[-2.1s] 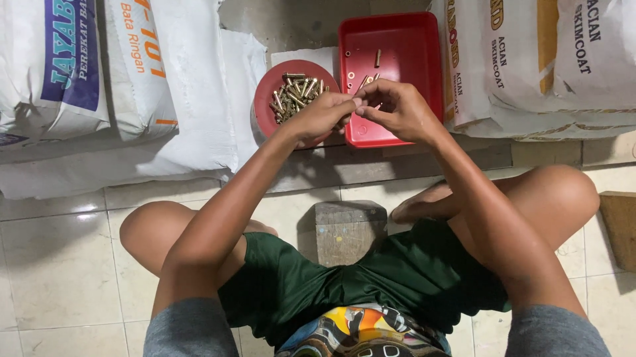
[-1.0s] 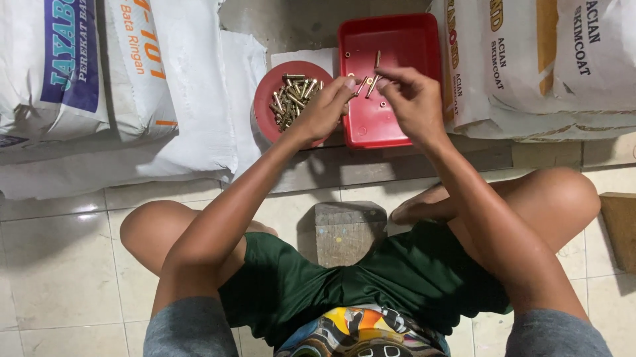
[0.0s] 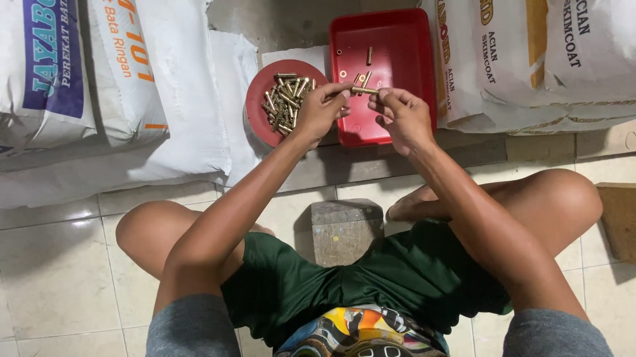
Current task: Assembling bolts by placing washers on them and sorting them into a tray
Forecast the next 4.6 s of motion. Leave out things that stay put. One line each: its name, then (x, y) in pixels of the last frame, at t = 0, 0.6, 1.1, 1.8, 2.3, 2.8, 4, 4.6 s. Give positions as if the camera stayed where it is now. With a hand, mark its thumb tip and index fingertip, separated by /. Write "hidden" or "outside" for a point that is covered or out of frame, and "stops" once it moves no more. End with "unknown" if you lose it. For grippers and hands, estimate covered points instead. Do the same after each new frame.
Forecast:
brass anchor bolt: (364, 90) (403, 62) stops
brass anchor bolt: hidden hidden hidden hidden (332, 73) (344, 88) (333, 90) (337, 92)
left hand: (345, 92)/(350, 83) (287, 96)/(291, 86) (285, 124)/(284, 109) (288, 109)/(285, 99) (333, 75)/(337, 71) (355, 90)/(355, 81) (345, 91)/(344, 86) (346, 95)/(344, 89)
right hand: (379, 94)/(380, 92) (333, 111)/(327, 98) (310, 92)/(288, 79) (310, 86)/(306, 85) (345, 79)/(345, 66) (362, 79)/(363, 87) (353, 94)/(352, 83) (354, 95)/(351, 84)

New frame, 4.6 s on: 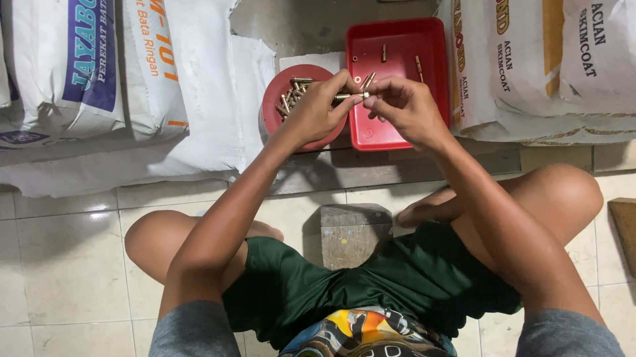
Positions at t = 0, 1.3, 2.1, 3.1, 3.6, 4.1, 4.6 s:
left hand: (360, 100)/(357, 94) (355, 95)/(360, 106) (363, 108)/(360, 99) (365, 112)/(360, 101) (367, 110)/(362, 99) (355, 103)/(362, 98) (365, 107)/(370, 103)
right hand: (367, 100)/(365, 89) (363, 107)/(365, 91) (372, 93)/(367, 95) (370, 105)/(367, 97) (372, 91)/(370, 104) (375, 99)/(375, 82) (376, 105)/(372, 97)

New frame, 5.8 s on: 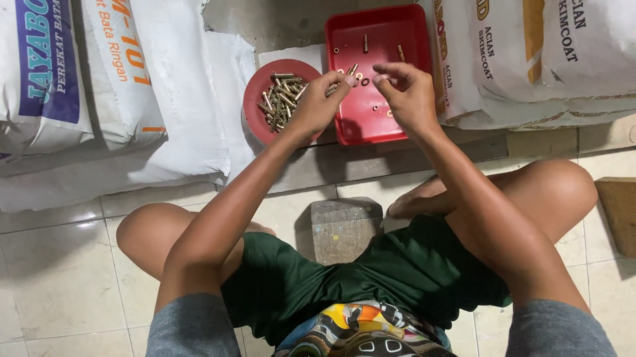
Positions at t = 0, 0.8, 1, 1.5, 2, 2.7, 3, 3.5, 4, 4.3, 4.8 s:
brass anchor bolt: (336, 87) (362, 95) (367, 91) (365, 80) stops
brass anchor bolt: hidden hidden hidden hidden hidden hidden (315, 88) (326, 82) (340, 78) (338, 88) (338, 91)
left hand: (354, 79)/(359, 83) (351, 97)/(352, 90) (349, 94)/(353, 84) (288, 91)/(294, 84) (298, 119)/(300, 107) (302, 122)/(302, 110) (301, 101)/(302, 90) (322, 72)/(328, 70) (338, 83)/(348, 84) (337, 92)/(342, 94) (336, 96)/(336, 105)
right hand: (373, 77)/(374, 68) (375, 92)/(373, 92) (380, 90)/(378, 86) (331, 108)/(325, 102) (323, 91)/(317, 88) (325, 97)/(318, 91) (324, 91)/(321, 85) (330, 95)/(323, 80) (351, 76)/(346, 68) (348, 87)/(347, 87) (343, 98)/(343, 80)

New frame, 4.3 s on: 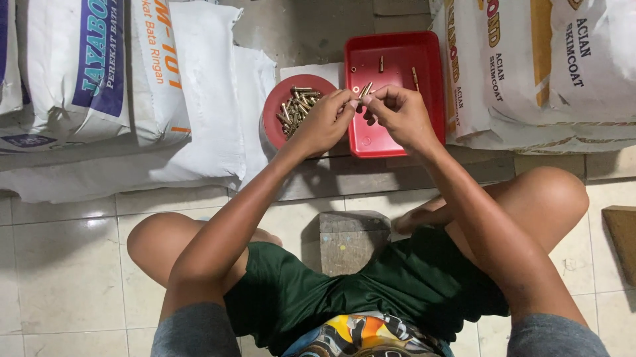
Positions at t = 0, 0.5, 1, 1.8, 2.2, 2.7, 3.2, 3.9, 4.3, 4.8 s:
left hand: (355, 105)/(359, 107) (353, 108)/(352, 117) (352, 112)/(353, 119) (358, 114)/(358, 105) (360, 112)/(360, 103) stops
right hand: (366, 101)/(364, 100) (360, 110)/(361, 94) (363, 107)/(361, 104) (367, 108)/(367, 111) (364, 108)/(364, 104) (365, 112)/(365, 106) (366, 106)/(363, 111) (366, 108)/(365, 116) (366, 113)/(365, 106) (367, 113)/(369, 98)

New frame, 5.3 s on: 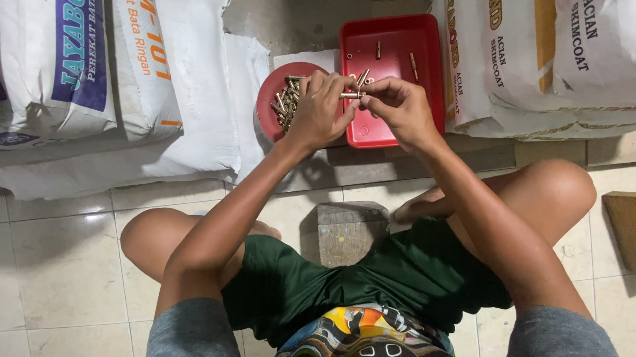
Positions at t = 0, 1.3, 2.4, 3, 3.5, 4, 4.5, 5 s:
brass anchor bolt: (351, 95) (345, 100) (354, 96) (357, 98) (368, 88) (378, 91) (367, 48) (367, 48)
left hand: (357, 104)/(355, 89) (359, 99)/(361, 97) (371, 90)/(371, 91) (362, 98)/(374, 93) (360, 91)/(366, 82) (366, 93)/(375, 83) (329, 75)/(331, 63) (307, 104)/(313, 96)
right hand: (362, 100)/(363, 87) (365, 104)/(363, 92) (385, 87)/(381, 81) (387, 89)/(390, 77) (383, 90)/(379, 89) (393, 88)/(390, 98) (394, 80)/(390, 85) (345, 128)/(341, 117)

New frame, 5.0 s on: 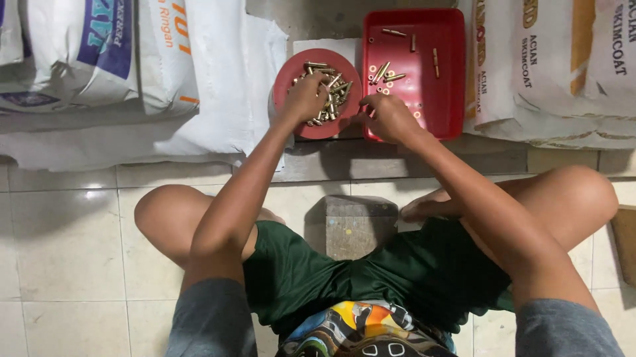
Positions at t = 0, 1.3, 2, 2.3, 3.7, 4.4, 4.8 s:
brass anchor bolt: hidden (351, 77) (380, 74) stops
left hand: (325, 89)/(331, 81) (347, 89)/(353, 78) (383, 80)/(388, 71) (391, 76)/(397, 79) (386, 80)/(389, 81) (385, 81)/(387, 82) (389, 71)/(391, 86)
right hand: (363, 116)/(359, 105) (352, 76)/(355, 72) (397, 63)/(398, 67) (400, 67)/(398, 67) (395, 82)/(395, 66) (400, 78)/(398, 62) (394, 82)/(394, 64)

